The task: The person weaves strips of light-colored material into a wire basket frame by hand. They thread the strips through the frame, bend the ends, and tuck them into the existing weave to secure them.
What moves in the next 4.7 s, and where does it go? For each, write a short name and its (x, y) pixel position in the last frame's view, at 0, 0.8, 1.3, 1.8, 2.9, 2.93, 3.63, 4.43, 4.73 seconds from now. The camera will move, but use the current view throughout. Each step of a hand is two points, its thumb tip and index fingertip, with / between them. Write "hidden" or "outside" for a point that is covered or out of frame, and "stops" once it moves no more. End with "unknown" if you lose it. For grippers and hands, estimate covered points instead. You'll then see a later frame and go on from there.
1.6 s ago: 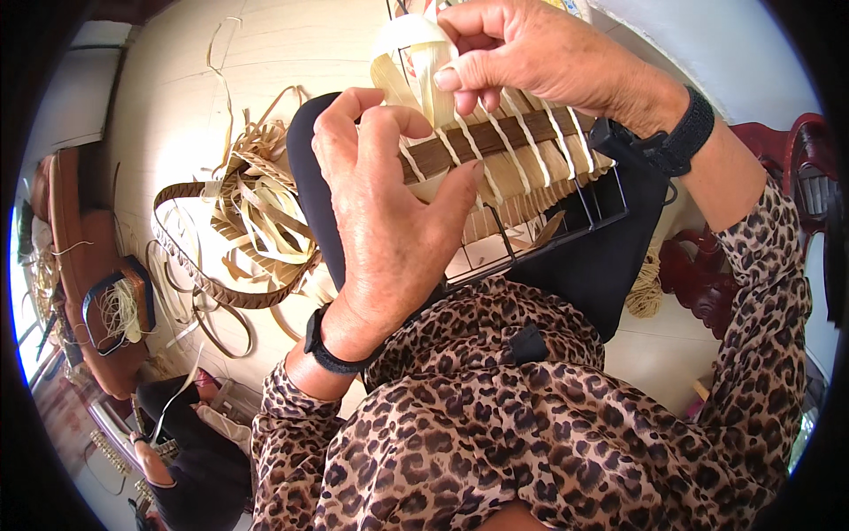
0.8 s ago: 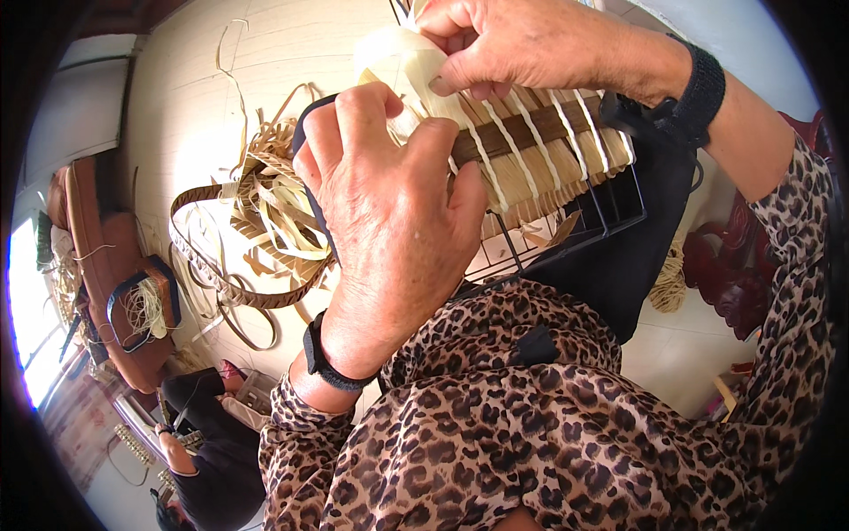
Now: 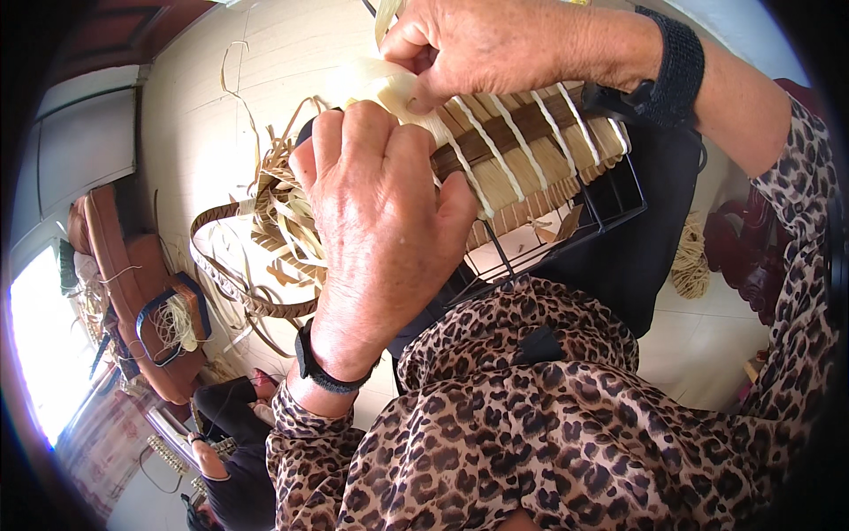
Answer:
partly woven wire basket: (512, 153) (498, 160) (498, 158) (485, 153) (496, 168) (496, 168) (497, 185) (478, 163) (482, 163)
long cream weaving strip: (387, 85) (377, 101) (383, 105) (353, 122) (383, 132) (382, 131) (396, 128) (403, 113) (422, 106)
left hand: (441, 167)/(430, 144) (442, 164)/(428, 145) (427, 160)/(428, 157) (427, 174)/(427, 170) (449, 186)/(442, 177) (452, 186)/(444, 177) (443, 182)/(433, 190) (461, 177)/(460, 171) (484, 178)/(469, 187)
right hand: (423, 119)/(433, 123) (404, 144)/(435, 130) (399, 143)/(415, 123) (385, 154)/(369, 147) (422, 155)/(428, 153) (422, 155)/(427, 155) (446, 162)/(453, 163) (500, 172)/(500, 142) (524, 172)/(529, 144)

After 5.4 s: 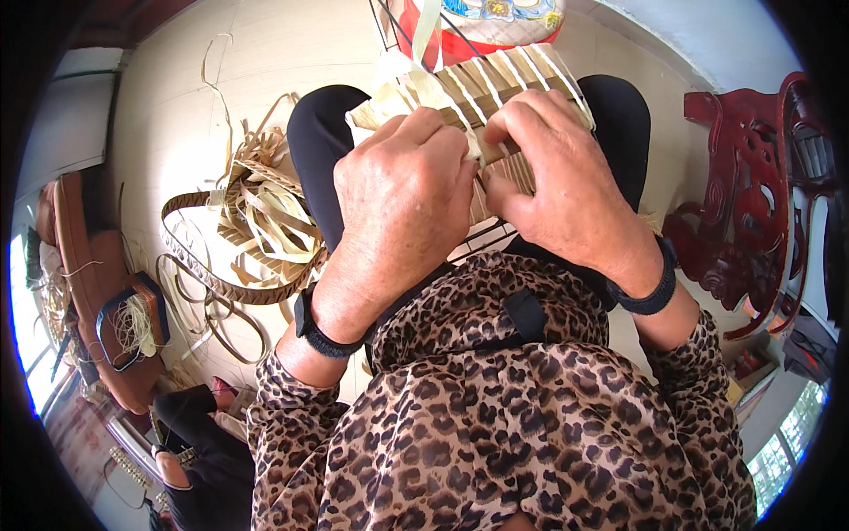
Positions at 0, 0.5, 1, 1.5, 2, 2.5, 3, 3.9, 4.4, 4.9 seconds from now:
partly woven wire basket: (478, 130) (477, 126) (475, 132) (470, 129) (464, 139) (464, 139) (464, 139) (496, 146) (496, 144) (497, 130)
long cream weaving strip: (422, 85) (423, 78) (424, 85) (421, 87) (463, 160) (490, 182) (493, 165) (520, 215) (520, 215) (520, 203)
left hand: (469, 148)/(456, 155) (472, 143)/(456, 148) (471, 146)/(457, 149) (463, 145)/(457, 145) (487, 234)/(500, 212) (528, 286)/(546, 262) (533, 238)/(537, 213) (453, 150)/(440, 79) (447, 140)/(436, 88) (448, 129)/(440, 86)
right hand: (512, 151)/(517, 132) (507, 145)/(510, 127) (514, 146)/(514, 126) (507, 147)/(508, 125) (513, 175)/(506, 160) (552, 239)/(547, 218) (575, 234)/(560, 219) (519, 128)/(509, 104) (511, 124)/(504, 103) (543, 216)/(523, 204)

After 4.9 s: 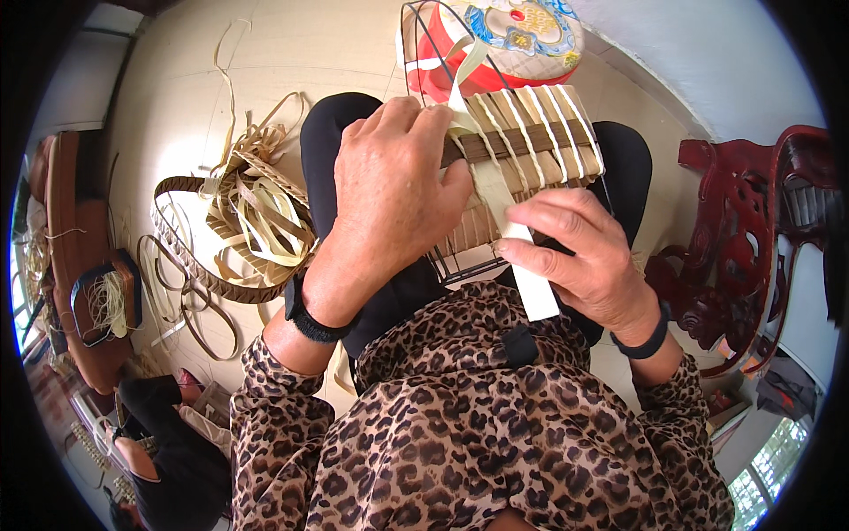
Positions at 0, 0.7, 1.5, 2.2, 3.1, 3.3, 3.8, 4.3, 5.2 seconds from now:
partly woven wire basket: (501, 157) (485, 162) (481, 173) (485, 173) (499, 154) (494, 148) (490, 149) (490, 142) (496, 148)
long cream weaving strip: (515, 232) (511, 230) (525, 246) (525, 238) (520, 227) (520, 227) (513, 211) (512, 203) (581, 252)
left hand: (452, 149)/(451, 106) (445, 148)/(460, 108) (479, 133)/(491, 128) (474, 135)/(491, 131) (471, 210)/(481, 199) (497, 224)/(507, 214) (498, 209)/(509, 204) (506, 243)/(518, 229) (475, 151)/(493, 125)
right hand: (534, 248)/(517, 234) (565, 179)/(547, 161) (499, 145)/(496, 136) (498, 142)/(494, 133) (507, 249)/(550, 216) (525, 227)/(549, 203) (523, 221)/(542, 191) (524, 227)/(523, 199) (667, 334)/(654, 354)

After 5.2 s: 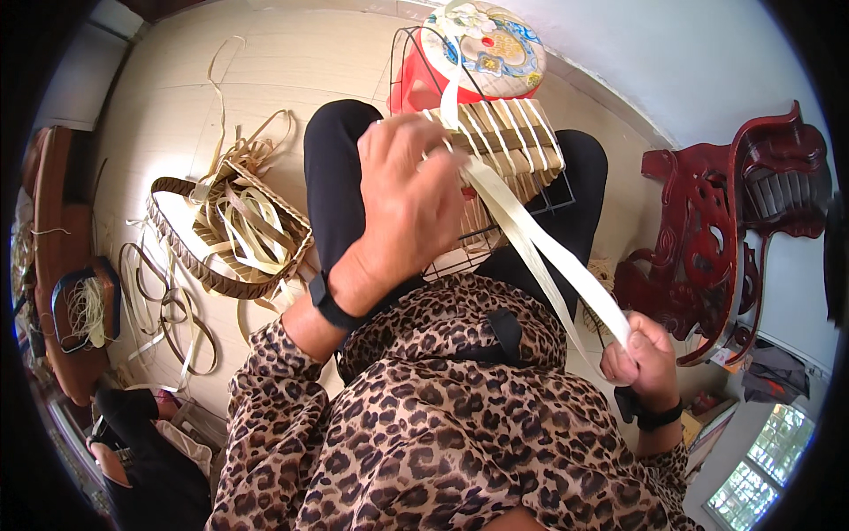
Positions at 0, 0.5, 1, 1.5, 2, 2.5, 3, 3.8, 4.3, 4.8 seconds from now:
partly woven wire basket: (475, 159) (475, 159) (475, 159) (474, 164) (471, 160) (477, 157) (481, 169) (483, 178) stops
long cream weaving strip: (550, 252) (544, 271) (522, 252) (544, 267) (579, 270) (589, 278) (503, 195) (493, 213) stops
left hand: (450, 159)/(466, 134) (515, 252)/(534, 233) (583, 398)/(605, 371) (425, 163)/(429, 143) (510, 231)/(523, 201) (508, 232)/(525, 207) (455, 203)/(454, 143) (441, 206)/(445, 137) (445, 170)/(440, 112) (439, 154)/(451, 132)
right hand: (640, 320)/(630, 342) (700, 324)/(733, 328) (543, 300)/(534, 281) (627, 406)/(635, 406) (687, 374)/(681, 380) (676, 421)/(688, 393) (524, 190)/(537, 193) (512, 218)/(535, 232) stops

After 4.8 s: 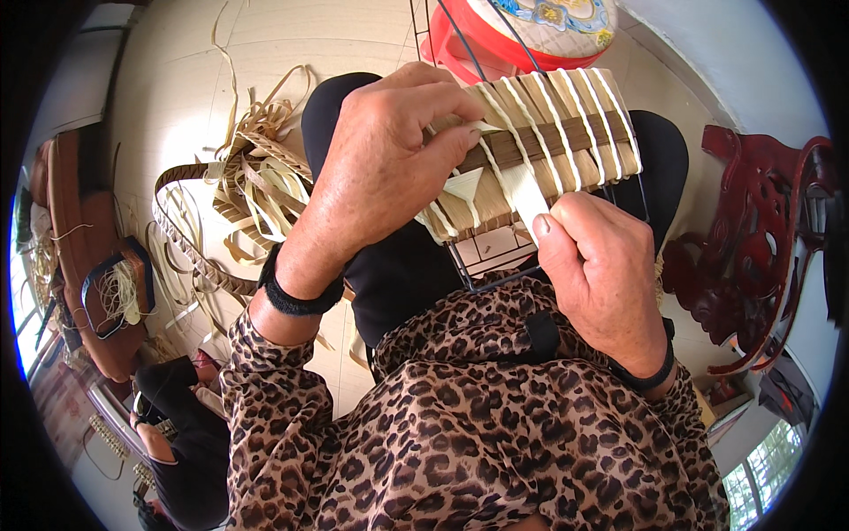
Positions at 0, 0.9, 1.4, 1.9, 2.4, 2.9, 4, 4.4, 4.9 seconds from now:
partly woven wire basket: (523, 159) (529, 142) (523, 144) (501, 147) stops
long cream weaving strip: (528, 199) (509, 202) (519, 196) (573, 270) (629, 236) (635, 258) (607, 287) (606, 296) (626, 212)
left hand: (471, 128)/(487, 100) (488, 145)/(502, 112) (487, 142)/(500, 109) (539, 237)/(567, 211) (534, 228)/(562, 222) (554, 260)/(572, 241) (534, 249)/(569, 227) (590, 304)/(621, 246) (529, 222)/(551, 210)
right hand: (549, 210)/(578, 230) (528, 206)/(556, 224) (538, 208)/(562, 218) (589, 278)/(597, 294) (690, 234)/(691, 219) (606, 134)/(595, 119) (665, 318)/(655, 300) (637, 290)/(635, 274) (692, 194)/(675, 188)

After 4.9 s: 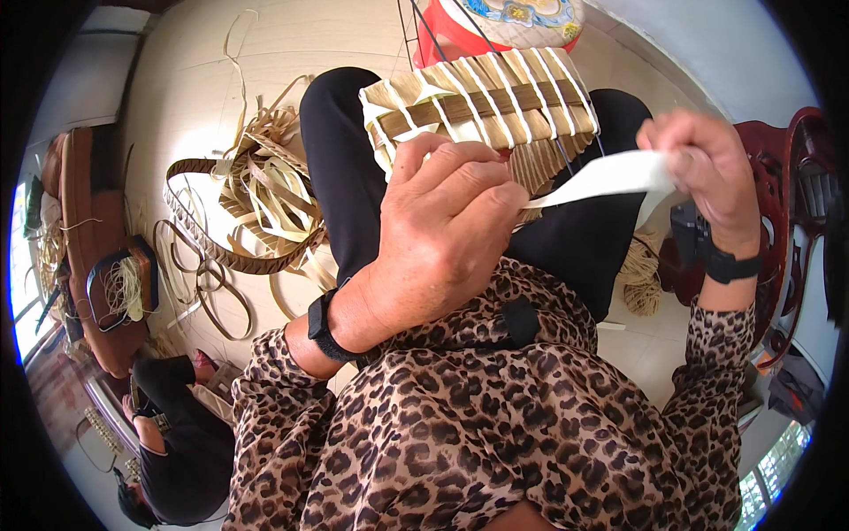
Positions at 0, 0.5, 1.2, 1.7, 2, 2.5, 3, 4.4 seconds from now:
partly woven wire basket: (480, 126) (480, 126) (480, 126) (480, 126) (480, 126) (516, 140) (525, 157) (532, 168)
long cream weaving strip: (608, 175) (550, 90) (540, 99) (550, 94) (562, 134) (583, 210) (574, 234) (610, 248)
left hand: (513, 195)/(531, 177) (515, 192)/(518, 196) (546, 62)/(526, 55) (549, 56)/(543, 47) (552, 62)/(538, 65) (511, 65)/(516, 51) (573, 112)/(564, 103) (572, 151)/(571, 148)
right hand: (671, 150)/(657, 152) (583, 26)/(549, 35) (570, 39)/outside outside (559, 66)/(562, 61) (591, 164)/(588, 195) (596, 204)/(609, 237) (624, 205)/(608, 227)

